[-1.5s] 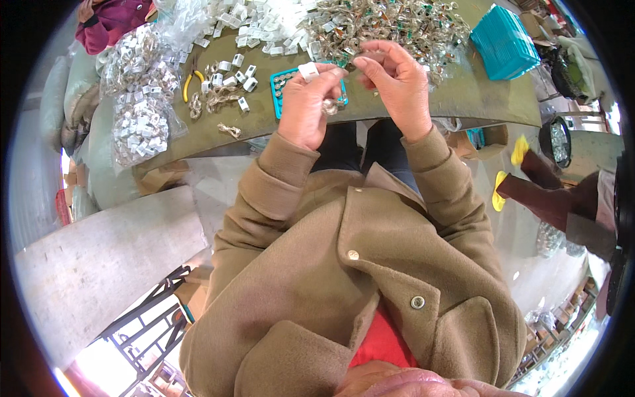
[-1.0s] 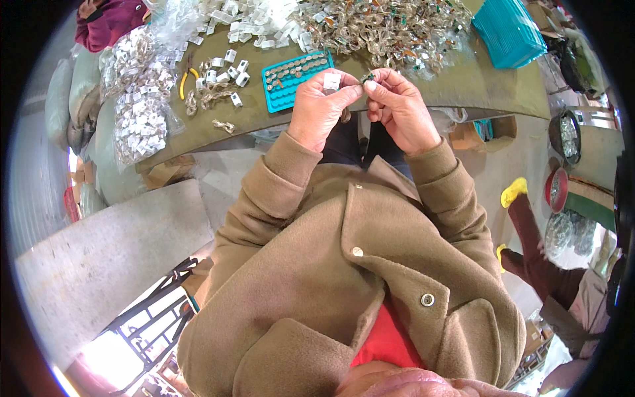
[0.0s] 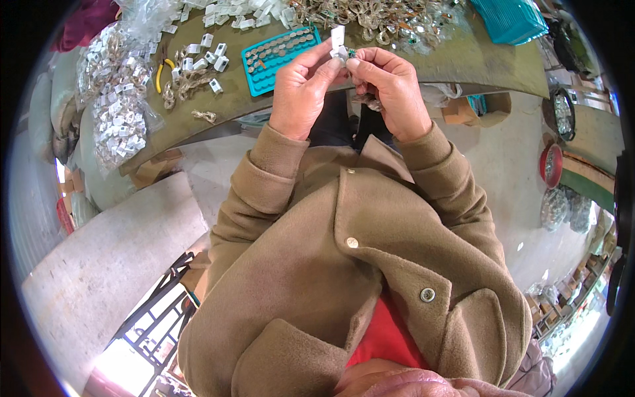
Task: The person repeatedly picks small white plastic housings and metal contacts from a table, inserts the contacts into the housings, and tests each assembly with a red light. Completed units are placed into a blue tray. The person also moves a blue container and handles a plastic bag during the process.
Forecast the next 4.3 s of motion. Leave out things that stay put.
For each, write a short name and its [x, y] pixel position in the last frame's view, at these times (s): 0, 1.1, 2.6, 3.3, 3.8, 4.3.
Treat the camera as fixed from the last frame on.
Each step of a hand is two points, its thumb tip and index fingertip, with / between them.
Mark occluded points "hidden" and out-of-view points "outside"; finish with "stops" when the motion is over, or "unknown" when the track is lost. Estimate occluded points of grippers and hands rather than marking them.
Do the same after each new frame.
white plastic battery housing: [338, 46] [340, 46] [341, 46] [334, 49] [311, 49] [288, 68]
coiled LED wire with green circuit board: [372, 102] [370, 101] [370, 102] [368, 98] [348, 82] [325, 106]
left hand: [336, 59]/[338, 41] [332, 59]/[333, 43] [332, 59]/[332, 43] [332, 59]/[333, 52] [302, 53]/[316, 50] [277, 74]/[294, 69]
right hand: [353, 61]/[351, 64] [351, 59]/[351, 63] [351, 62]/[351, 63] [345, 68]/[344, 62] [350, 67]/[354, 59] [322, 84]/[318, 79]

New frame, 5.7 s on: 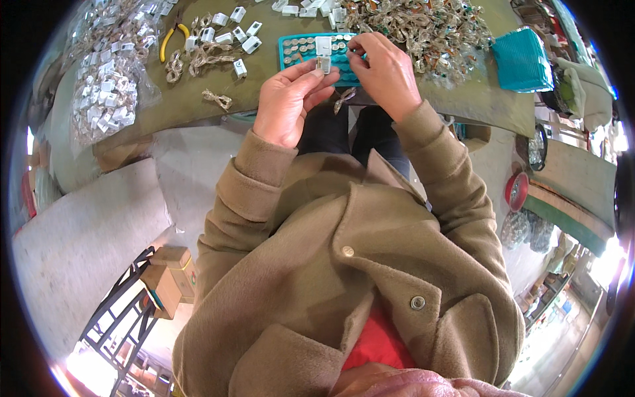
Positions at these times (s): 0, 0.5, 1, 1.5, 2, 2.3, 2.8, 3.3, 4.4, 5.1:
white plastic battery housing: [323, 57] [332, 67] [331, 66] [315, 69] [316, 60] [317, 61] [335, 61] [340, 67] [358, 89] [395, 124]
coiled LED wire with green circuit board: [344, 98] [343, 107] [345, 110] [344, 101] [343, 99] [345, 100] [350, 103] [345, 101] [365, 123] [393, 143]
silver button cell battery: [349, 52] [333, 73] hidden hidden hidden hidden hidden hidden hidden hidden
silver button cell battery: hidden hidden [342, 45] [342, 45] [342, 45] [341, 47] [338, 71] hidden hidden hidden
left hand: [316, 71]/[321, 62] [325, 78]/[330, 71] [324, 75]/[333, 72] [310, 75]/[321, 75] [314, 74]/[322, 69] [317, 76]/[324, 70] [332, 78]/[337, 71] [339, 82]/[338, 66] [341, 79]/[353, 85] [395, 125]/[399, 121]
right hand: [350, 53]/[353, 44] [340, 75]/[342, 68] [344, 79]/[338, 72] [350, 44]/[345, 38] [345, 51]/[348, 44] [346, 51]/[349, 44] [346, 70]/[348, 62] [349, 74]/[354, 66] [364, 102]/[350, 77] [410, 122]/[424, 97]

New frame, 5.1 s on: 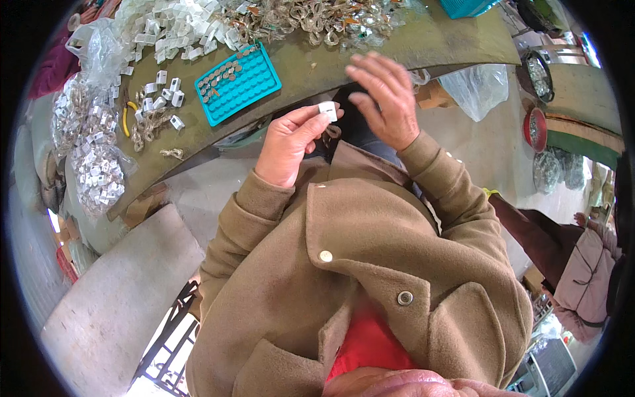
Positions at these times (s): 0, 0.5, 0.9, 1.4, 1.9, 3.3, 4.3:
white plastic battery housing: [327, 111] [321, 97] [323, 86] [315, 90] [311, 93] hidden hidden
coiled LED wire with green circuit board: [332, 131] [317, 144] [317, 136] [312, 133] [304, 139] hidden hidden
coiled LED wire with green circuit board: hidden hidden hidden hidden hidden [356, 19] [314, 61]
left hand: [323, 113]/[334, 105] [310, 94]/[328, 94] [309, 85]/[327, 91] [305, 88]/[314, 94] [298, 87]/[311, 94] [191, 90]/[192, 72] [307, 67]/[306, 65]
right hand: [345, 102]/[346, 69] [353, 89]/[351, 75] [340, 80]/[336, 75] [328, 90]/[326, 83] [323, 89]/[319, 83] [355, 18]/[356, 10] [317, 60]/[318, 54]

